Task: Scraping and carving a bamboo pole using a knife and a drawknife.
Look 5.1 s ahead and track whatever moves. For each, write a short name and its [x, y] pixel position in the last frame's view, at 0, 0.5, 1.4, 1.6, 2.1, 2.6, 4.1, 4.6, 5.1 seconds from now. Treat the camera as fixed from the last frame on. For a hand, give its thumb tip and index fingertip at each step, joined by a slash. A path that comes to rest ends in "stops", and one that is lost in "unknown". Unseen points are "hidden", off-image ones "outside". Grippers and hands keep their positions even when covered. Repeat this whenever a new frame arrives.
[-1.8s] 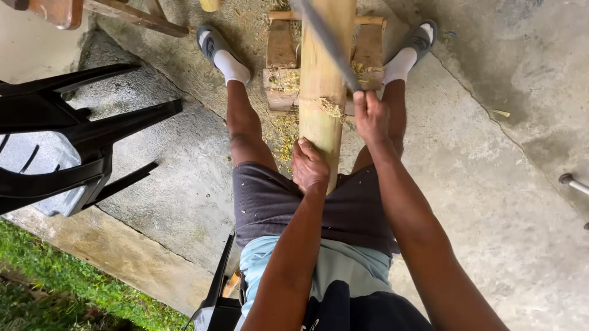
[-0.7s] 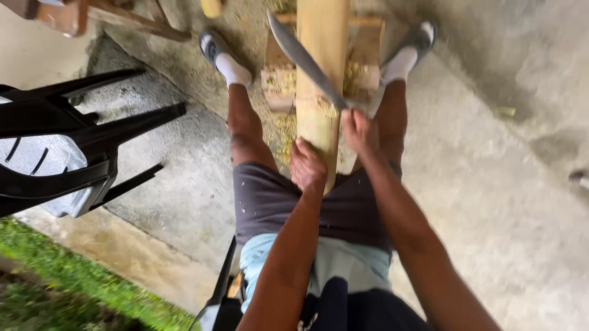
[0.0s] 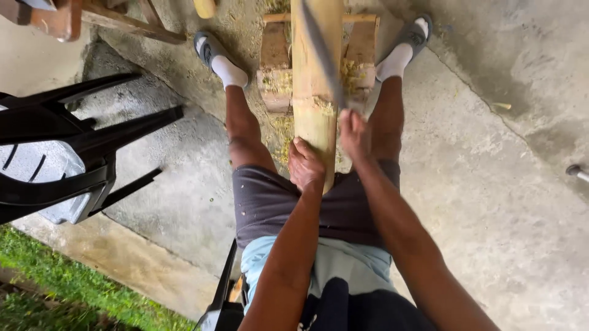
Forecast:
long machete knife: [329, 70] [329, 69] [312, 78] [315, 117] [330, 120] [334, 126] [318, 126] [310, 134] [322, 116]
right hand: [348, 108]/[348, 119] [344, 109]/[348, 121] [344, 111]/[353, 118] [348, 133]/[355, 129] [349, 154]/[367, 152] [351, 161]/[369, 159] [338, 148]/[355, 143] [337, 142]/[354, 144] [348, 142]/[365, 147]

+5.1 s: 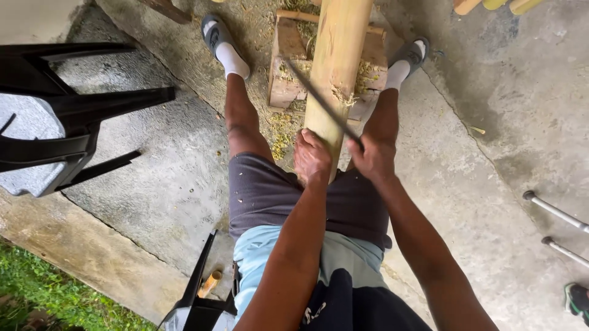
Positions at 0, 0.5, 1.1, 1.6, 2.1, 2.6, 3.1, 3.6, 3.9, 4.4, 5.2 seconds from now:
long machete knife: [329, 110] [338, 111] [338, 111] [336, 107] [332, 100] [310, 116] [321, 100] [326, 91] [323, 89] [329, 88] [328, 81]
right hand: [352, 139]/[366, 147] [357, 144]/[375, 150] [356, 142]/[373, 147] [355, 140]/[373, 148] [351, 137]/[369, 147] [333, 143]/[353, 144] [341, 123]/[358, 132] [342, 125]/[359, 130] [342, 123]/[358, 130] [343, 129]/[360, 135] [356, 116]/[361, 122]

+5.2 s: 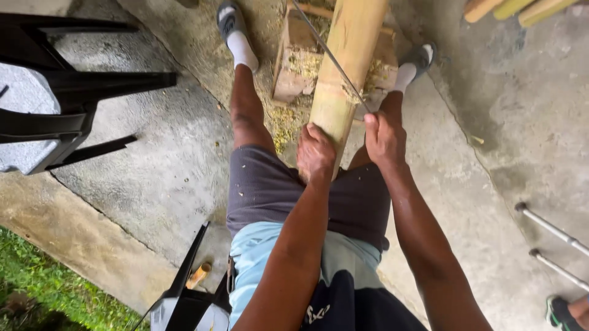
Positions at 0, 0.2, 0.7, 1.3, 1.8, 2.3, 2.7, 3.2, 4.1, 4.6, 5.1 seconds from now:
long machete knife: [343, 75] [340, 78] [329, 102] [341, 96] [350, 112] [332, 117] [336, 120] [341, 118] [340, 118] [346, 105] [351, 103]
thick bamboo pole: [349, 53] [348, 52] [351, 51] [350, 56] [354, 67] [354, 61] [356, 44] stops
left hand: [311, 120]/[311, 121] [310, 122]/[311, 124] [312, 121]/[311, 123] [312, 127]/[309, 125] [342, 188]/[309, 150] [337, 177]/[311, 150] [325, 127]/[320, 87] [313, 101]/[296, 102] [312, 95]/[304, 89] [314, 84]/[299, 91] [312, 82]/[303, 88]
right hand: [368, 113]/[371, 120] [368, 114]/[369, 124] [349, 134]/[360, 132] [354, 139]/[365, 142] [353, 153]/[367, 153] [353, 149]/[368, 149] [359, 146]/[375, 147] [358, 131]/[376, 132] [365, 125]/[374, 127] [368, 121]/[372, 115] [377, 111]/[379, 104]

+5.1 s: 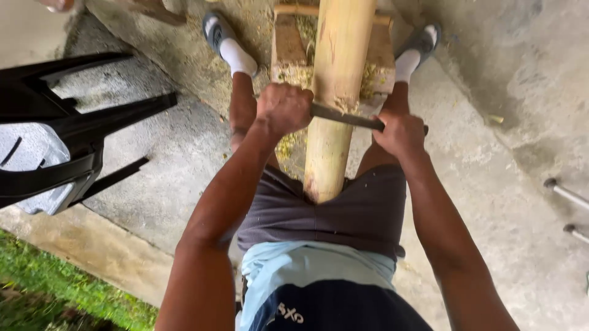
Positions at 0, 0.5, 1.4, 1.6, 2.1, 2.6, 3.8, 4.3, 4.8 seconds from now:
long machete knife: [347, 119] [360, 30] [356, 74] [355, 84] [352, 66] [351, 74] [351, 78] [361, 89] [359, 86]
left hand: [304, 106]/[296, 112] [323, 24]/[301, 21] [329, 73]/[305, 71] [322, 86]/[299, 89] [316, 86]/[300, 97] [318, 94]/[300, 107] [317, 89]/[298, 97] [326, 110]/[310, 120] [325, 106]/[310, 113]
right hand: [375, 121]/[377, 114] [384, 42]/[410, 53] [377, 83]/[408, 92] [378, 90]/[408, 92] [376, 72]/[410, 67] [370, 69]/[409, 65] [373, 86]/[409, 87] [378, 88]/[412, 79] [379, 79]/[414, 73]

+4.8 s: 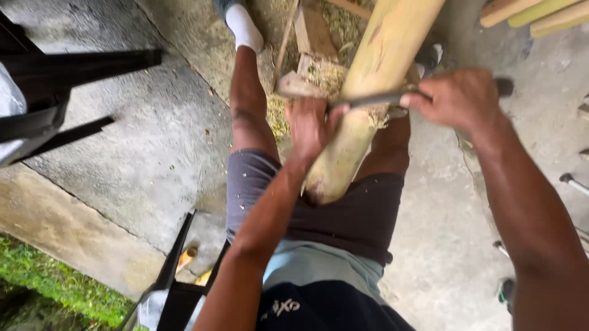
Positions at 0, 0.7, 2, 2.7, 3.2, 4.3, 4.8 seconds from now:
long machete knife: [385, 97] [384, 102] [380, 94] [359, 149] [358, 138] [357, 131] [357, 129]
left hand: [348, 109]/[327, 111] [346, 113]/[325, 115] [342, 106]/[323, 103] [342, 140]/[319, 97] [351, 133]/[318, 77] [356, 131]/[329, 67] [353, 127]/[328, 67]
right hand: [405, 96]/[436, 97] [399, 104]/[431, 100] [397, 100]/[431, 99] [370, 170]/[389, 173] [371, 163]/[385, 172] [366, 154]/[376, 159] [371, 146]/[383, 144]

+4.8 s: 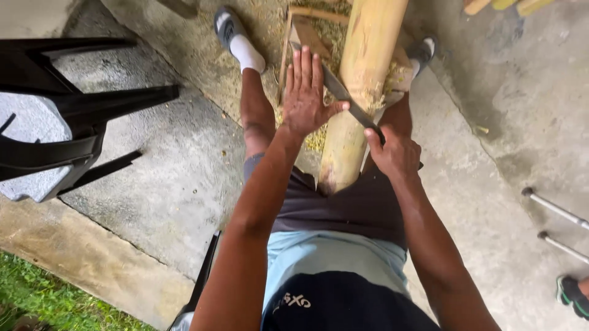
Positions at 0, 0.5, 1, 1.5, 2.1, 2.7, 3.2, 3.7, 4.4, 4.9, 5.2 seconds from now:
left hand: [348, 107]/[312, 55] [349, 96]/[309, 40] [350, 111]/[315, 52] [351, 111]/[316, 49] [354, 104]/[316, 46] [357, 99]/[322, 36] [353, 109]/[319, 45] [351, 116]/[314, 57] [356, 115]/[321, 56] [353, 107]/[318, 46] [353, 116]/[328, 52]
right hand: [366, 120]/[381, 117] [365, 128]/[377, 135] [362, 139]/[374, 145] [364, 131]/[375, 135] [366, 129]/[379, 137] [368, 122]/[381, 130] [365, 131]/[377, 142] [365, 140]/[379, 146] [369, 136]/[383, 145] [365, 135]/[378, 143] [363, 140]/[372, 146]

